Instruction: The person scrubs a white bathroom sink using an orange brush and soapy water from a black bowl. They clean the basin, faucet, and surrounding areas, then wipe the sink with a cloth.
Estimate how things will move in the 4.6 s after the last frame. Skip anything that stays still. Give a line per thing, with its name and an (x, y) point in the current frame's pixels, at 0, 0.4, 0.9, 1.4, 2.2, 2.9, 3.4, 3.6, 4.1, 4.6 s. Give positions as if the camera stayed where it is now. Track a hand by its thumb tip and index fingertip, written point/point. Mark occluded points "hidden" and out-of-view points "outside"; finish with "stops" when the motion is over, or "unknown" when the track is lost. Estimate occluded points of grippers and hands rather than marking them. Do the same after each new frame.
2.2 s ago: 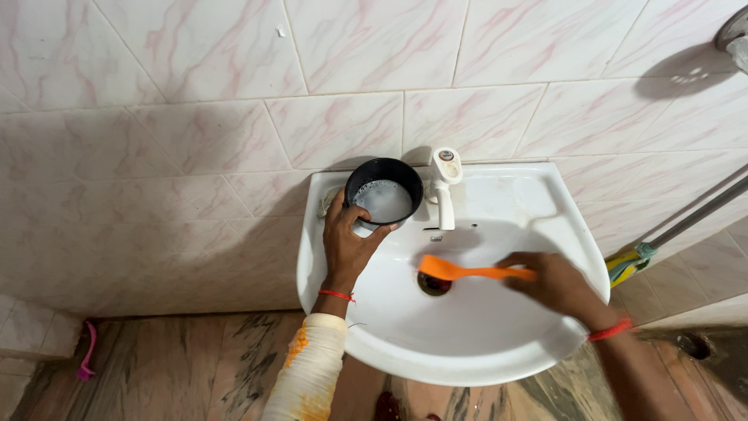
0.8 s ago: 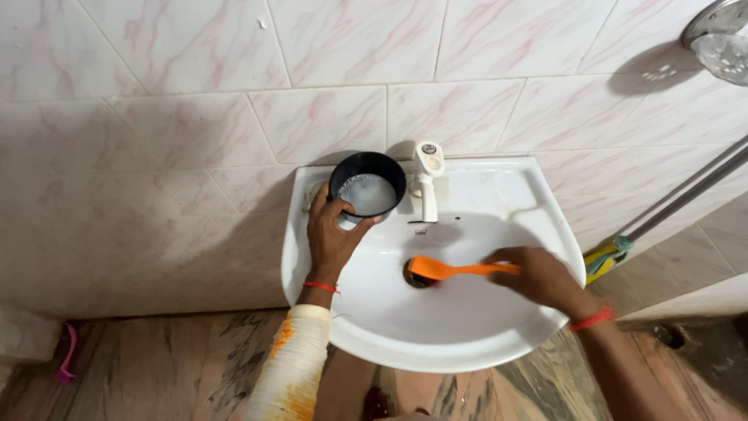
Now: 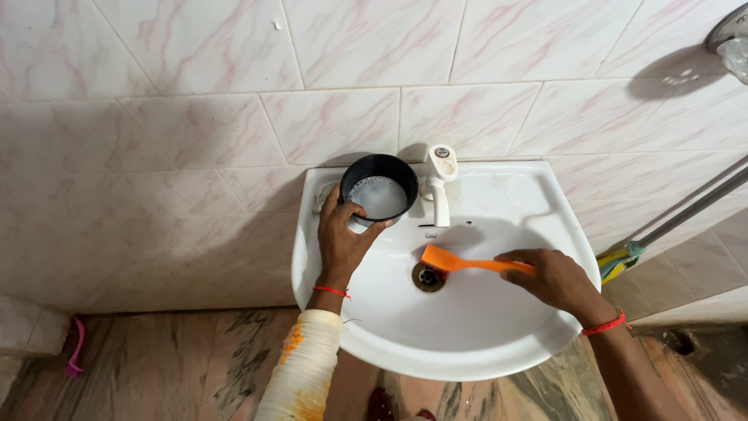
orange scrub brush: (476, 264) (463, 268) (461, 275) (429, 275) (475, 267) (466, 273) (509, 274) (583, 209) (534, 195) (558, 161)
right hand: (500, 285)/(495, 271) (491, 286)/(484, 273) (492, 283)/(490, 268) (466, 292)/(462, 276) (503, 284)/(499, 266) (491, 279)/(488, 267) (558, 283)/(543, 264) (637, 228)/(634, 217) (576, 199)/(580, 192) (608, 181)/(613, 164)

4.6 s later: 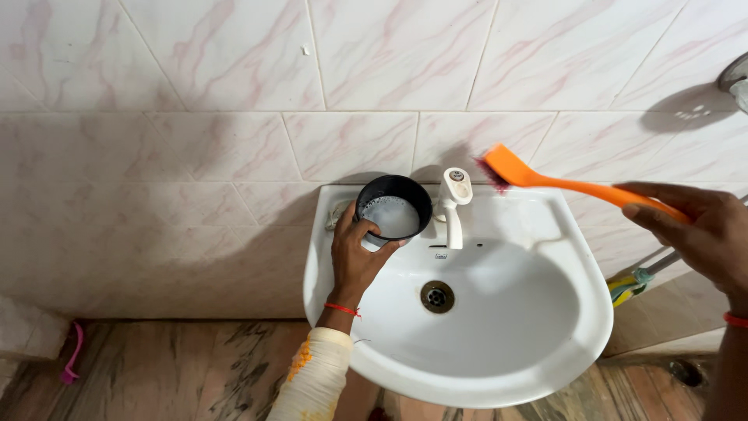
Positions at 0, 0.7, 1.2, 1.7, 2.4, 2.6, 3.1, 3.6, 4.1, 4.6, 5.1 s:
orange scrub brush: (575, 186) (439, 199) (458, 207) (552, 224) (534, 223) (556, 224) (539, 219) (563, 212) (563, 201) (604, 220) (584, 215)
right hand: (627, 210)/(631, 192) (469, 210)/(467, 195) (501, 223)/(500, 212) (598, 232)/(600, 220) (585, 219)/(583, 208) (616, 225)/(618, 217) (591, 223)/(590, 215) (607, 219)/(611, 214) (601, 212)/(604, 206) (633, 232)/(637, 224) (610, 235)/(615, 221)

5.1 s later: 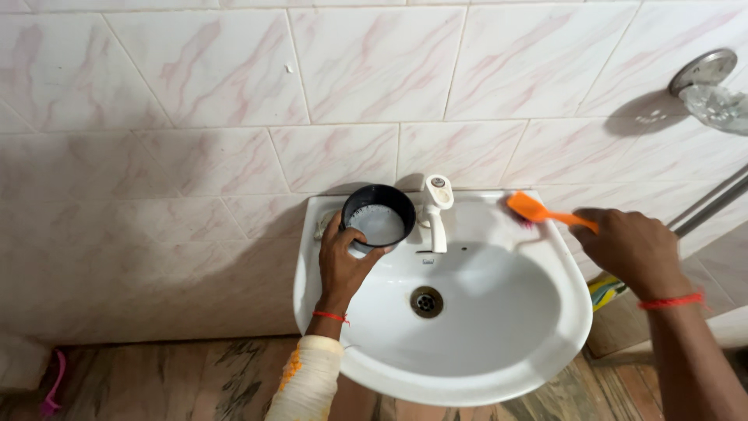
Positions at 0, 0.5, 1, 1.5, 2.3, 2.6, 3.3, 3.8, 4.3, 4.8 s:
orange scrub brush: (559, 216) (525, 237) (527, 231) (514, 216) (529, 229) (531, 222) (533, 241) (520, 220) (559, 226) (527, 211)
black bowl: (379, 218) (379, 218) (380, 222) (382, 221) (390, 223) stops
left hand: (386, 251)/(363, 246) (388, 251)/(364, 246) (386, 251)/(365, 247) (392, 249)/(367, 247) (399, 254)/(373, 224) (395, 255)/(370, 228) (393, 254)/(367, 246) stops
right hand: (582, 233)/(587, 220) (568, 245)/(569, 236) (569, 242)/(573, 233) (542, 228)/(545, 211) (562, 246)/(564, 231) (554, 243)/(554, 225) (576, 255)/(575, 238) (551, 231)/(549, 215) (590, 236)/(590, 217) (555, 226)/(553, 208)

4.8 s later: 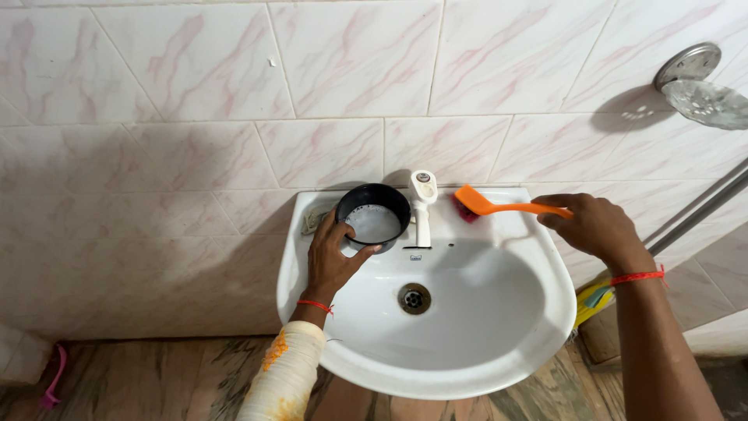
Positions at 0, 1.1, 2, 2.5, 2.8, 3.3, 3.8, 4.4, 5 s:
orange scrub brush: (511, 207) (544, 226) (489, 232) (497, 229) (489, 231) (494, 233) (484, 222) (528, 222) (524, 218)
right hand: (537, 222)/(536, 205) (578, 234)/(581, 223) (526, 240)/(526, 226) (530, 241)/(531, 229) (528, 235)/(526, 222) (538, 229)/(538, 218) (525, 225)/(527, 211) (551, 235)/(555, 221) (551, 241)/(556, 226)

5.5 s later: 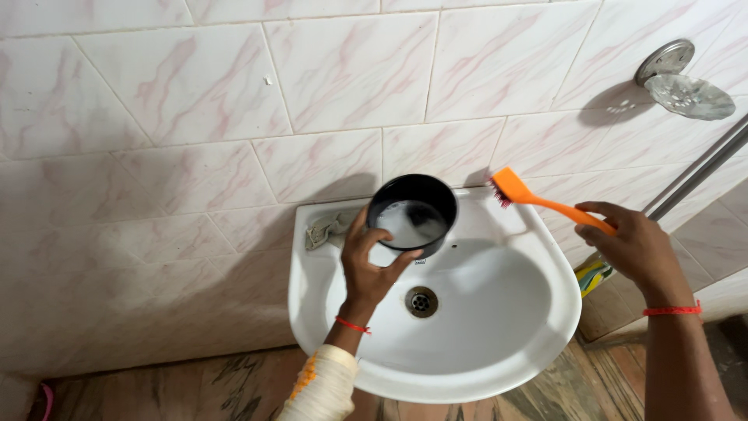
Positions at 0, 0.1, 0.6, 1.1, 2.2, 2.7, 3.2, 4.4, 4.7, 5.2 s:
orange scrub brush: (549, 205) (561, 198) (607, 196) (597, 197) (392, 216) (351, 232) (374, 220) (365, 250) (364, 241) (374, 257)
black bowl: (413, 215) (445, 212) (518, 210) (534, 202) (480, 212) stops
grey-green cloth: (327, 232) (327, 232) (327, 232) (327, 232) (312, 243) (294, 231) (310, 246) (292, 249) stops
left hand: (418, 252)/(390, 242) (445, 252)/(416, 239) (508, 238)/(491, 230) (521, 245)/(504, 205) (293, 226)/(297, 239) (283, 240)/(273, 238) (286, 227)/(297, 231) (260, 246)/(264, 241) (263, 247)/(268, 242) (270, 244)/(274, 240)
right hand: (581, 230)/(584, 209) (590, 228)/(596, 203) (639, 233)/(648, 206) (626, 237)/(633, 211) (409, 228)/(403, 214) (381, 227)/(375, 214) (399, 223)/(391, 207) (397, 244)/(384, 234) (396, 234)/(385, 224) (407, 234)/(396, 224)

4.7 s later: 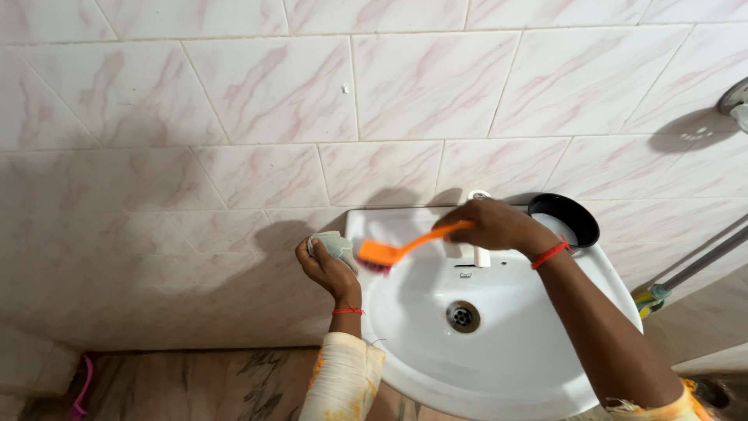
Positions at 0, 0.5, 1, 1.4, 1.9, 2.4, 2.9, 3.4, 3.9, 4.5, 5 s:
orange scrub brush: (415, 243) (424, 260) (423, 237) (462, 213) (411, 237) (573, 190) (595, 226) (489, 218) (434, 236) (423, 237) (419, 221)
grey-green cloth: (333, 248) (337, 249) (341, 247) (350, 246) (336, 240) (346, 240) (360, 238) (352, 248) (356, 249) (360, 253) (352, 256)
left hand: (313, 241)/(317, 237) (320, 239)/(323, 235) (325, 238)/(327, 236) (334, 236)/(342, 234) (350, 227)/(336, 230) (351, 230)/(341, 223) (370, 228)/(365, 231) (341, 227)/(343, 231) (344, 226)/(346, 231) (367, 237)/(361, 240) (351, 234)/(349, 239)
right hand: (449, 239)/(437, 228) (460, 240)/(448, 229) (460, 233)/(450, 220) (485, 222)/(479, 212) (454, 249)/(435, 224) (618, 209)/(613, 189) (632, 231)/(634, 221) (536, 234)/(527, 215) (465, 236)/(455, 224) (454, 234)/(444, 219) (452, 228)/(446, 214)

